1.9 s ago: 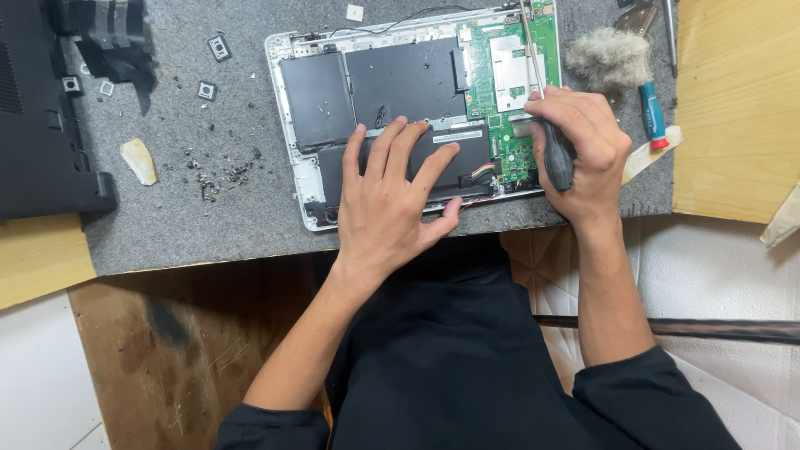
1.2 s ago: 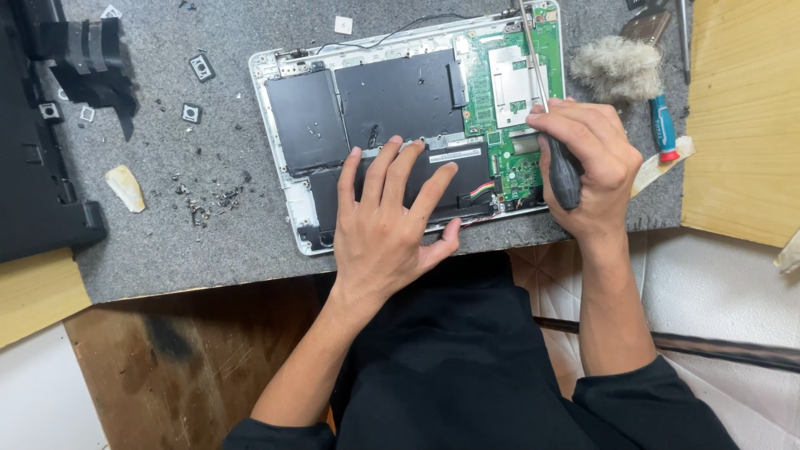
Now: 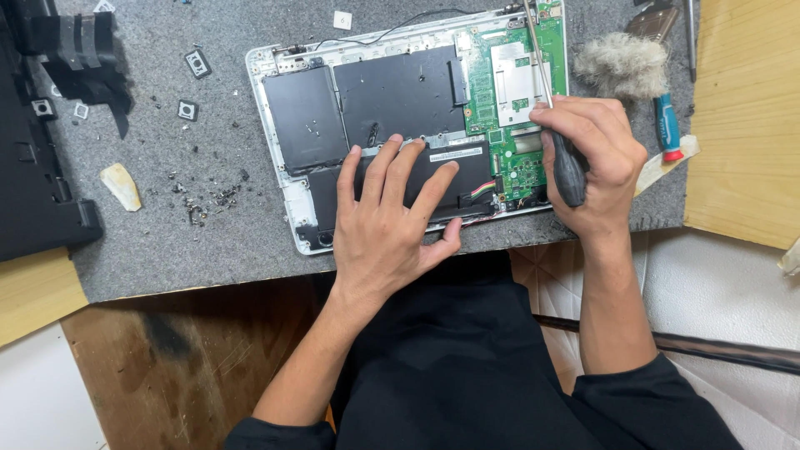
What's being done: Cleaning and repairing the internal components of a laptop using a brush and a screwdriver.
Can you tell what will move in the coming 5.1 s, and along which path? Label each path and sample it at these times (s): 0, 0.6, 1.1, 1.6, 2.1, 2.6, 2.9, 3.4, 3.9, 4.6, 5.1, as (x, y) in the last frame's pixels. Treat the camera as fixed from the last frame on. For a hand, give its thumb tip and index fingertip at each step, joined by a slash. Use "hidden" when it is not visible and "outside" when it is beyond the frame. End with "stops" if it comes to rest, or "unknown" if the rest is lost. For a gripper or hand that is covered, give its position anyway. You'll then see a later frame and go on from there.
long black-handled screwdriver: (554, 120) (686, 259) (664, 234) (663, 220) (618, 225) (604, 240) (601, 233) (607, 217) (611, 233) (622, 220) (589, 224)
left hand: (456, 216)/(454, 167) (506, 221)/(538, 203) (523, 213)/(541, 210) (518, 208)/(559, 207) (527, 229)/(535, 223) (528, 231)/(548, 230) (539, 239)/(537, 229) (541, 230)/(532, 226) (542, 232)/(550, 215) (543, 226)/(544, 224) (535, 225)/(531, 228)
right hand: (547, 124)/(533, 114) (673, 250)/(659, 224) (647, 216)/(634, 206) (632, 230)/(617, 205) (562, 225)/(581, 219) (565, 238)/(552, 232) (547, 229)/(556, 221) (544, 229)/(538, 222) (547, 234)/(549, 190) (556, 220)/(567, 195) (535, 232)/(523, 222)

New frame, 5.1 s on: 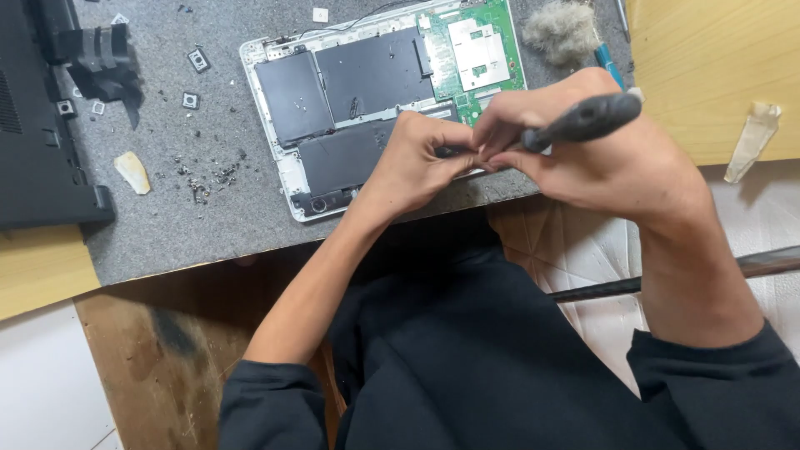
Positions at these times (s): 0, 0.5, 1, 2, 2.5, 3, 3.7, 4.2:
long black-handled screwdriver: (538, 139) (532, 141) (541, 130) (660, 146) (677, 163) (665, 163) (683, 183) (595, 150)
left hand: (498, 160)/(496, 164) (497, 163)/(494, 170) (500, 160)/(510, 154) (460, 147)/(464, 173) (464, 149)/(462, 170) (466, 151)/(467, 188) (491, 156)/(460, 170) (496, 169)/(504, 167)
right hand: (495, 157)/(482, 146) (507, 157)/(494, 139) (530, 138)/(505, 142) (584, 120)/(620, 119) (602, 135)/(638, 134) (595, 133)/(627, 136) (625, 152)/(655, 154) (527, 132)/(558, 133)

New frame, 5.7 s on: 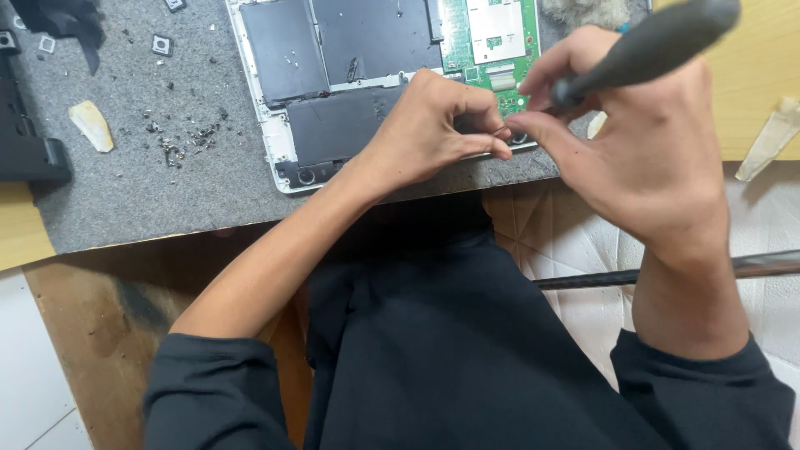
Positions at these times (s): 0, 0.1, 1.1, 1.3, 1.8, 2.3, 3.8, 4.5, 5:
long black-handled screwdriver: (569, 93) (565, 100) (603, 102) (565, 116) (548, 128) (637, 162) (560, 241) (555, 240) (613, 238)
left hand: (518, 161)/(493, 144) (520, 164)/(492, 144) (518, 152)/(526, 150) (520, 157)/(498, 153) (518, 156)/(513, 150) (430, 162)/(446, 67) (453, 152)/(435, 87) (448, 148)/(445, 103) (453, 144)/(448, 86)
right hand: (507, 114)/(530, 99) (518, 114)/(534, 108) (548, 132)/(569, 123) (555, 140)/(563, 89) (616, 129)/(618, 132) (648, 187)/(656, 172) (571, 259)/(564, 235) (563, 260)/(558, 240) (587, 235)/(592, 238)

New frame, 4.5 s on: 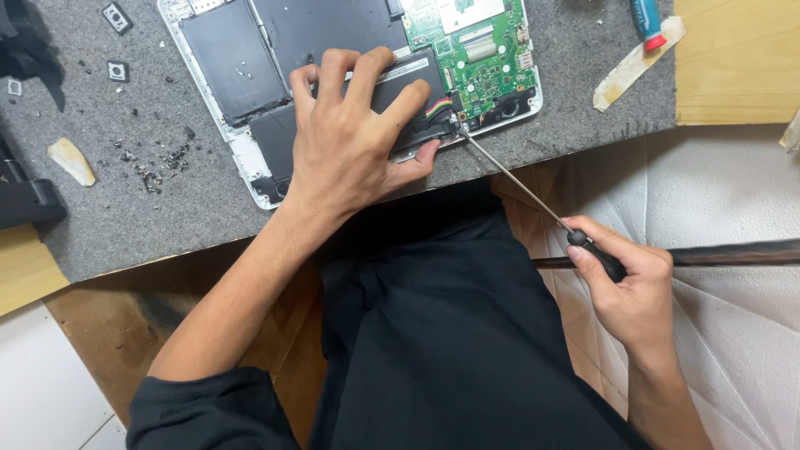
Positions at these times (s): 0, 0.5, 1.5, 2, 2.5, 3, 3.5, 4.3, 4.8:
long black-handled screwdriver: (564, 225) (627, 223) (528, 103) (528, 99) (526, 100) (533, 105) (528, 105) (546, 97) (548, 102)
opened white laptop with exposed battery and green board: (358, 58) (358, 58) (355, 51) (358, 53) (356, 50) (355, 52) (354, 48) (330, 43) (330, 43)
left hand: (428, 138)/(413, 92) (432, 134)/(413, 72) (436, 124)/(406, 82) (425, 140)/(420, 83) (432, 141)/(421, 105) (406, 146)/(425, 91) (402, 143)/(421, 90) (439, 119)/(425, 87) (437, 123)/(416, 84)
right hand: (573, 247)/(568, 225) (597, 220)/(602, 224) (523, 122)/(523, 82) (521, 123)/(523, 71) (520, 122)/(520, 67) (518, 124)/(538, 128) (511, 124)/(536, 128) (518, 122)/(540, 127) (518, 124)/(538, 128)

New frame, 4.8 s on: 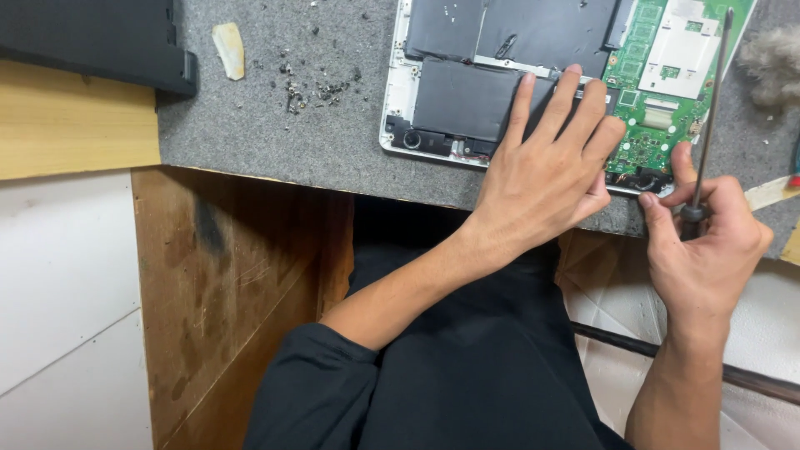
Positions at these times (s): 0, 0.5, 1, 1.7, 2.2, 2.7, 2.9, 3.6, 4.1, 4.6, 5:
long black-handled screwdriver: (696, 194) (707, 189) (647, 111) (648, 120) (644, 127) (651, 123) (647, 122) (643, 126) (637, 123) (707, 109) outside
left hand: (592, 169)/(605, 128) (513, 211)/(537, 161) (513, 220)/(538, 159) (492, 155)/(518, 116) (490, 140)/(514, 107) (492, 138)/(518, 122) (523, 162)/(557, 140) (582, 143)/(564, 160) (576, 152)/(565, 161) (547, 185)/(570, 159) (555, 188)/(581, 165)
right hand: (651, 199)/(677, 213) (659, 195)/(680, 206) (595, 149)/(609, 94) (593, 156)/(614, 93) (571, 170)/(610, 90) (585, 156)/(607, 92) (582, 158)/(604, 94) (584, 161)/(600, 94) (590, 170)/(603, 99) (652, 116)/(650, 103) outside/(797, 140)

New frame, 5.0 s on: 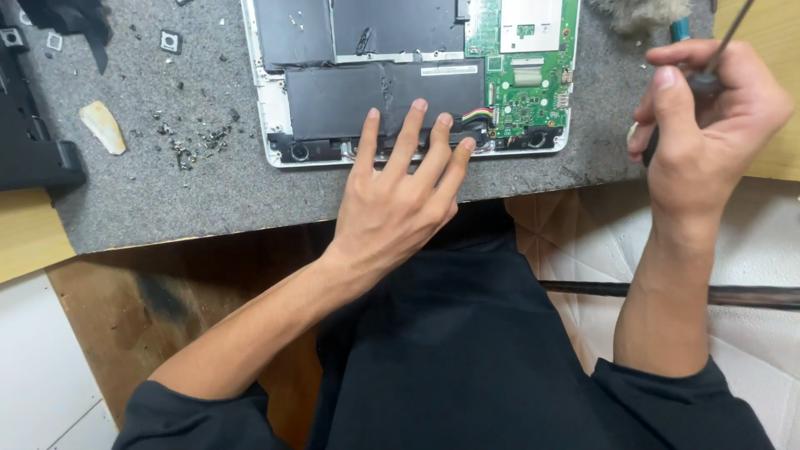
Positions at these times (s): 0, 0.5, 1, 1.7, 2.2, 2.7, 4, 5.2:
long black-handled screwdriver: (710, 67) (644, 88) (569, 103) (494, 102) (501, 92) (659, 38) (347, 109) outside
left hand: (453, 173)/(467, 144) (469, 189)/(484, 139) (479, 183)/(481, 145) (465, 174)/(467, 138) (473, 190)/(470, 135) (469, 150)/(488, 117) (448, 147)/(458, 136) (442, 150)/(445, 161)
right hand: (662, 69)/(651, 65) (613, 94)/(608, 92) (522, 120)/(530, 113) (485, 117)/(503, 116) (489, 119)/(498, 112) (631, 39)/(632, 19) (331, 148)/(345, 110) outside

